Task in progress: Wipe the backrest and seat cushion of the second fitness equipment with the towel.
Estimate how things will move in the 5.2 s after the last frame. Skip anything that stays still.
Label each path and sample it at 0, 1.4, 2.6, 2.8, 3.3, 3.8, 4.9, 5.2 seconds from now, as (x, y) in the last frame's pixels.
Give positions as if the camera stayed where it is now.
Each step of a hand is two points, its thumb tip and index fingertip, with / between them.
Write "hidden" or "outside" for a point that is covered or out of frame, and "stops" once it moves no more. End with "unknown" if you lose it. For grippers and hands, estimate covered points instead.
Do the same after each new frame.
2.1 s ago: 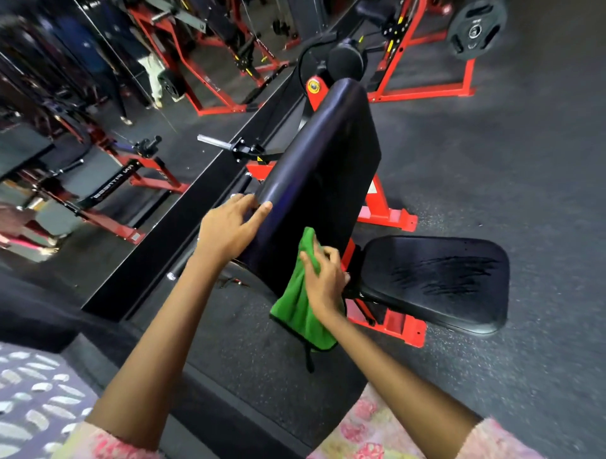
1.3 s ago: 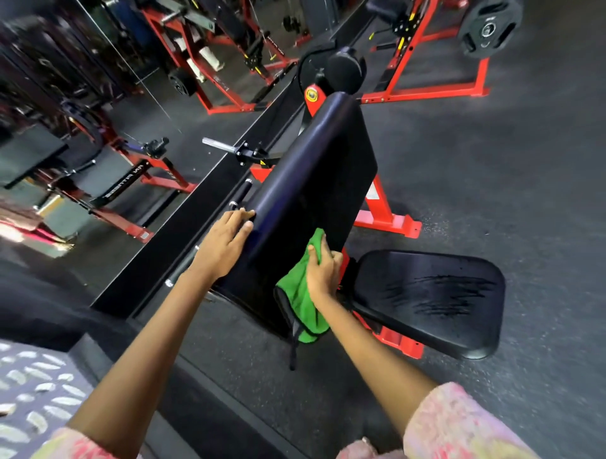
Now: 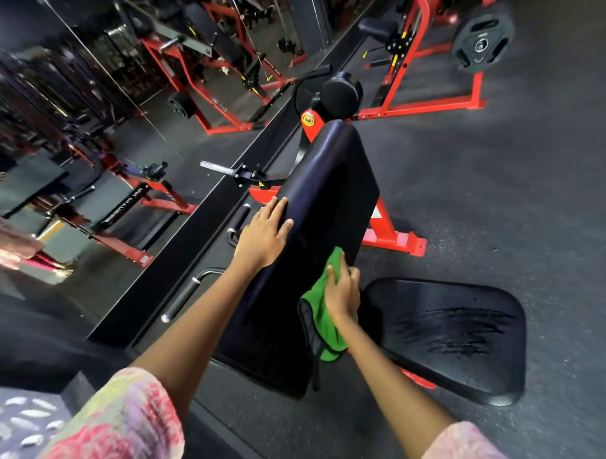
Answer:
green microfiber towel: (324, 308) (309, 289) (336, 300) (331, 321) (339, 305) (345, 277) (339, 218) (351, 190)
left hand: (289, 219)/(282, 197) (288, 213)/(284, 200) (326, 189)/(305, 168) (328, 192)/(305, 168) (329, 191)/(307, 167) (330, 189)/(308, 166) (335, 158)/(321, 147) (324, 145)/(322, 134)
right hand: (326, 267)/(338, 253) (297, 260)/(302, 234) (344, 261)/(356, 252) (338, 283)/(349, 269) (339, 263)/(351, 251) (349, 237)/(360, 227) (335, 186)/(342, 166) (343, 162)/(346, 140)

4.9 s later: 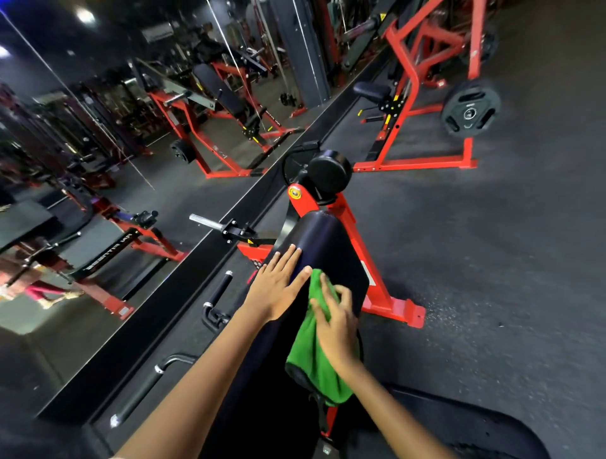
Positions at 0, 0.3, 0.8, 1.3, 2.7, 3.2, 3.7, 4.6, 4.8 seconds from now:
green microfiber towel: (315, 343) (332, 300) (336, 274) (342, 290) (357, 310) (358, 322) (357, 329) (328, 374) (301, 410)
left hand: (311, 271)/(297, 248) (299, 249)/(300, 234) (311, 235)/(305, 224) (322, 246)/(314, 223) (340, 262)/(327, 226) (338, 262)/(327, 226) (337, 261)/(326, 225) (329, 249)/(318, 223) (321, 254)/(307, 233)
right hand: (312, 299)/(321, 274) (323, 264)/(326, 240) (330, 237)/(330, 216) (343, 250)/(352, 235) (360, 276)/(368, 264) (363, 284)/(372, 274) (361, 296)/(367, 293) (335, 325)/(349, 311) (308, 346)/(326, 324)

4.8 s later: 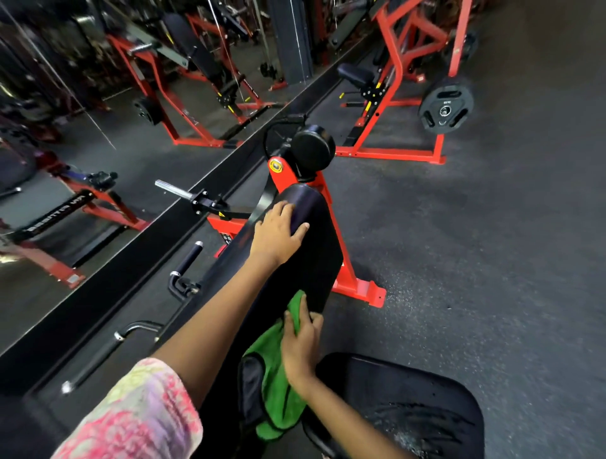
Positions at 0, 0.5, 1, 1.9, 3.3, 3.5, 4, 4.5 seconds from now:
green microfiber towel: (275, 371) (273, 378) (315, 439) outside (358, 393) (359, 389) (357, 395) (344, 384)
left hand: (305, 225)/(292, 204) (251, 315)/(251, 294) (285, 381)/(285, 383) outside (341, 437)/(320, 448) (330, 436)/(309, 440) (312, 458)/(314, 439) outside/(305, 448)
right hand: (285, 312)/(303, 293) (268, 332)/(280, 299) (278, 431)/(286, 347) outside (352, 424)/(327, 401) (346, 432)/(325, 417) (342, 421)/(321, 424) (321, 410)/(304, 405)

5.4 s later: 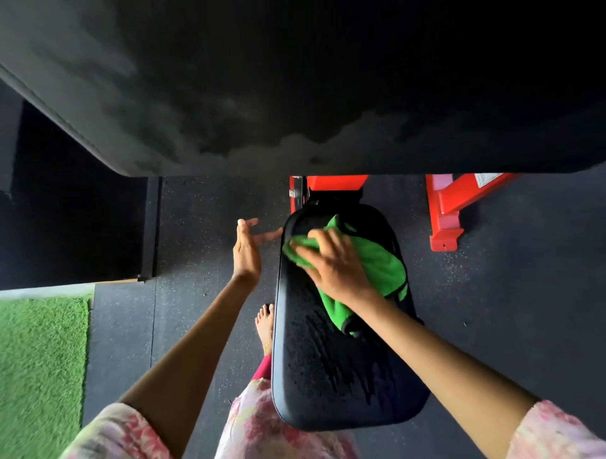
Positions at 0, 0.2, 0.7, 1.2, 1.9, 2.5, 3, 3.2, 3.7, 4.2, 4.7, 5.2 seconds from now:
green microfiber towel: (350, 274) (353, 266) (341, 272) (357, 279) (383, 288) (340, 349) (352, 380) (369, 363) (365, 387) (356, 418) (374, 403) (390, 383)
left hand: (240, 221)/(259, 221) (241, 220)/(258, 218) (252, 227)/(265, 224) (280, 237)/(282, 234) (301, 222)/(301, 206) (299, 220)/(301, 204) (299, 220)/(300, 204) (298, 218)/(300, 202) (302, 232)/(292, 211) (302, 282)/(284, 256) (295, 288)/(284, 264) (297, 289)/(286, 265)
right hand: (307, 266)/(296, 244) (312, 255)/(300, 235) (294, 271)/(287, 259) (311, 267)/(302, 247) (341, 257)/(342, 235) (291, 350)/(277, 332) (303, 390)/(283, 368) (321, 348)/(312, 322) (310, 385)/(302, 362) (304, 424)/(292, 400) (334, 399)/(322, 376) (341, 383)/(356, 336)

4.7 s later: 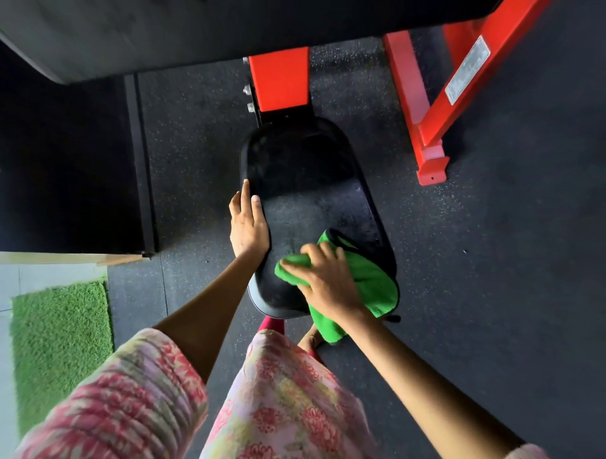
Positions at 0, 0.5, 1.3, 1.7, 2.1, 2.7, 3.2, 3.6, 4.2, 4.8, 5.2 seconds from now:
green microfiber towel: (341, 285) (353, 264) (374, 283) (377, 262) (379, 243) (371, 206) (368, 202) (341, 159) (384, 266) (315, 307) (284, 310)
left hand: (254, 196)/(243, 179) (256, 196)/(245, 180) (258, 196)/(245, 179) (260, 199)/(244, 182) (328, 188)/(310, 164) (334, 193)/(314, 171) (333, 195)/(312, 174) (331, 194)/(311, 172) (333, 195)/(315, 171) (321, 227)/(316, 182) (319, 225)/(315, 181)
right hand: (305, 289)/(289, 267) (309, 273)/(315, 227) (348, 275)/(346, 255) (349, 254)/(341, 231) (354, 220)/(351, 201) (358, 175)/(364, 168) (352, 173)/(350, 162) (329, 133)/(328, 114) (387, 240)/(394, 226) (340, 294)/(360, 289) (304, 303)/(328, 300)

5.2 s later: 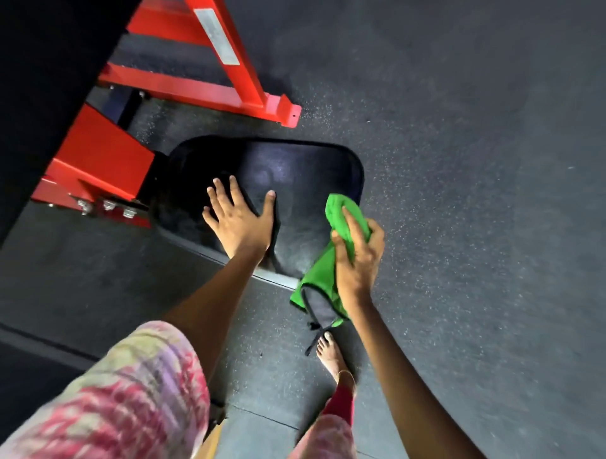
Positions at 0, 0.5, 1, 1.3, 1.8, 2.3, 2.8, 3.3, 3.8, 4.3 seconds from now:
green microfiber towel: (331, 263) (343, 237) (334, 245) (325, 300) (322, 296) (329, 292) (277, 277) (237, 261) (245, 263) (298, 243)
left hand: (269, 192)/(227, 177) (269, 191)/(227, 176) (270, 192)/(227, 176) (250, 210)/(228, 176) (190, 220)/(179, 197) (184, 225)/(157, 199) (161, 230)/(152, 203) (149, 254)/(149, 205) (147, 251)/(152, 204) (175, 225)/(148, 206)
right hand: (334, 238)/(342, 217) (349, 205)/(362, 185) (335, 216)/(343, 193) (311, 294)/(284, 275) (295, 292)/(272, 282) (312, 299)/(283, 287) (262, 282)/(234, 275) (208, 268)/(195, 261) (229, 273)/(205, 265) (262, 215)/(256, 191)

